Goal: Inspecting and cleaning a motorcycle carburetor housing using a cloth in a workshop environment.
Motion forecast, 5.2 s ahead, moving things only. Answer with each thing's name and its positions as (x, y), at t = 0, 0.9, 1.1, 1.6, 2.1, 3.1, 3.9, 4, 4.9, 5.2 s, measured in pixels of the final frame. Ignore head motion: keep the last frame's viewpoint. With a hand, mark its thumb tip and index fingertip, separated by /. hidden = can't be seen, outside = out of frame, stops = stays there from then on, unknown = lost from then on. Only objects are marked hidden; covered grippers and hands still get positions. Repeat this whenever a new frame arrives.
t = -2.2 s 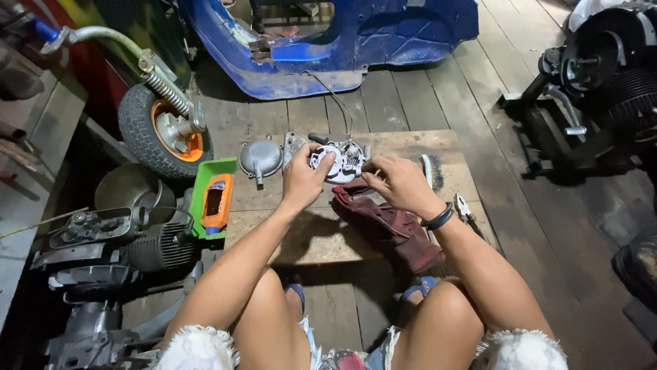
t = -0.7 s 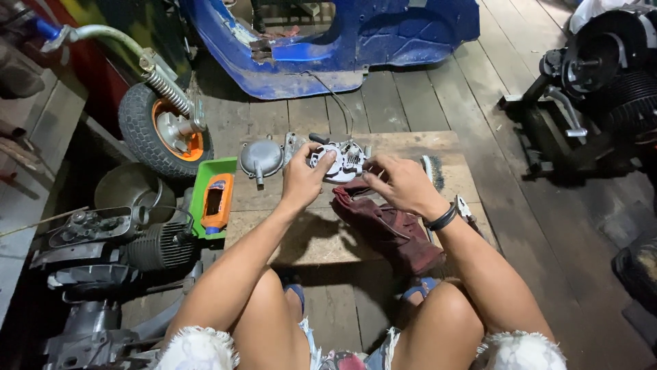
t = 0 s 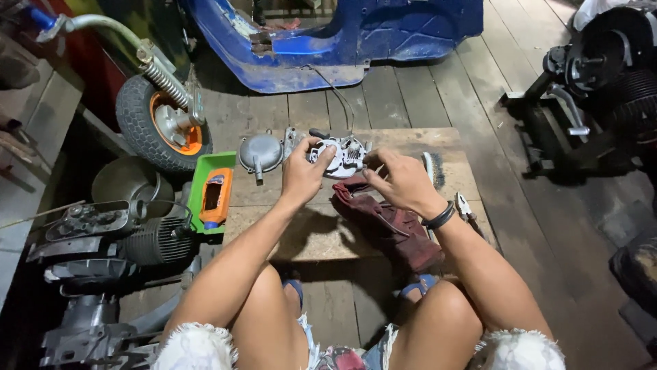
right hand: (365, 173)/(367, 162) (366, 166)/(366, 167) (366, 168)/(364, 166) (369, 164)/(368, 164) (365, 170)/(365, 162) (368, 161)/(367, 167) stops

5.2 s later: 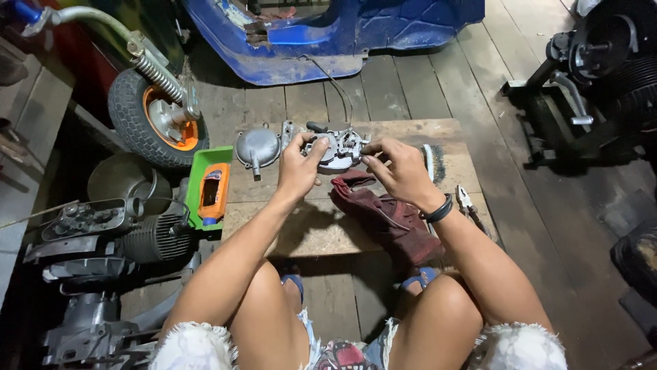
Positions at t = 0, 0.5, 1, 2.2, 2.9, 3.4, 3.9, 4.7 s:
left hand: (325, 143)/(321, 142) (323, 140)/(319, 140) (327, 138)/(322, 138) (307, 133)/(314, 134) (299, 131)/(307, 131) (308, 133)/(317, 132) stops
right hand: (365, 156)/(362, 152) (370, 147)/(368, 148) (365, 157)/(366, 154) (374, 148)/(373, 146) (376, 142)/(377, 135) (363, 149)/(361, 146) (362, 152)/(361, 150) (362, 158)/(361, 155)

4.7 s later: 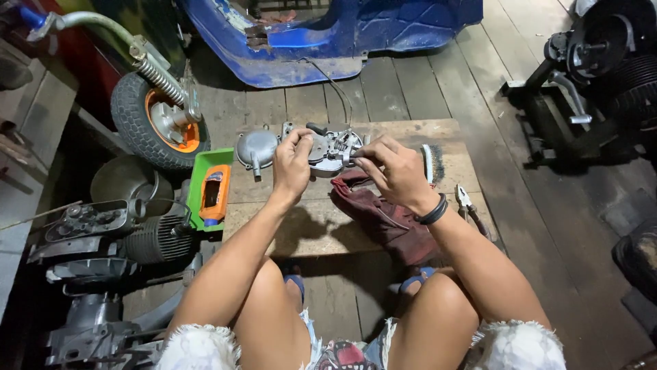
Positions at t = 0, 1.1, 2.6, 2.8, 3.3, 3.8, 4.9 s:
right hand: (360, 157)/(359, 154) (361, 154)/(360, 171) (354, 154)/(349, 155) (356, 153)/(352, 157) (356, 155)/(354, 148) (357, 157)/(356, 151) (365, 152)/(365, 160)

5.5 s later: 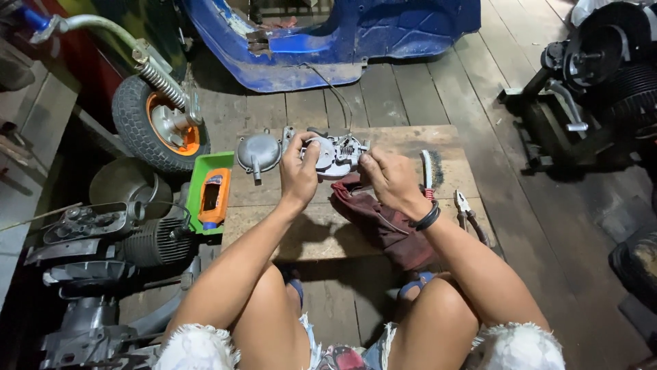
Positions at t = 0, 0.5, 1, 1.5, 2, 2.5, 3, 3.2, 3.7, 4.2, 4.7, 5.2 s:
left hand: (314, 142)/(318, 137) (315, 142)/(318, 138) (310, 139)/(314, 136) (313, 135)/(315, 130) (308, 137)/(314, 136) (310, 139)/(314, 133) (310, 138)/(315, 134) (312, 140)/(317, 135) (328, 147)/(320, 130) (310, 137)/(313, 135) (323, 143)/(317, 134) (323, 139)/(318, 133)
right hand: (365, 159)/(367, 165) (360, 162)/(359, 160) (359, 160)/(359, 155) (362, 150)/(360, 159) (356, 154)/(356, 148) (359, 150)/(359, 164) (359, 159)/(355, 154) (361, 159)/(358, 153) (361, 151)/(356, 162) (358, 157)/(360, 149) (365, 152)/(362, 152) (363, 155)/(362, 155)

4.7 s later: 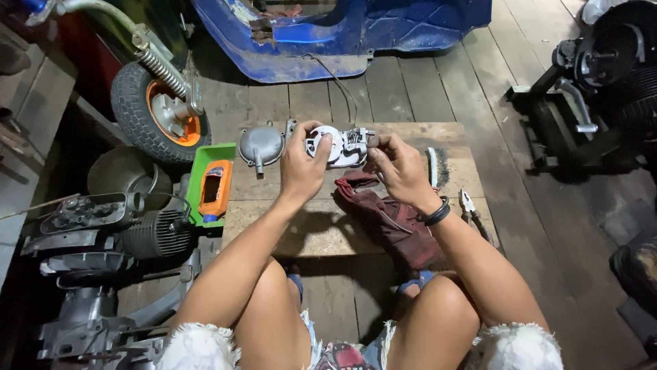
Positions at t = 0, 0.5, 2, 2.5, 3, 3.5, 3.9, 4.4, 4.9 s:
silver metal carburetor housing: (336, 146) (334, 146) (338, 149) (336, 149) (314, 138) (315, 142) (315, 145) stops
left hand: (329, 137)/(323, 128) (329, 134)/(324, 127) (327, 137)/(324, 135) (322, 135)/(321, 134) (299, 126)/(297, 125) (301, 129)/(298, 127) (299, 130)/(296, 127) (299, 132)/(298, 132) (299, 134)/(299, 132)
right hand: (372, 149)/(368, 148) (370, 151)/(369, 152) (373, 153)/(371, 149) (371, 154)/(369, 145) (369, 207)/(374, 203) (374, 186)/(382, 183) (380, 182)/(384, 171) (369, 187)/(376, 187) (373, 183)/(374, 177)

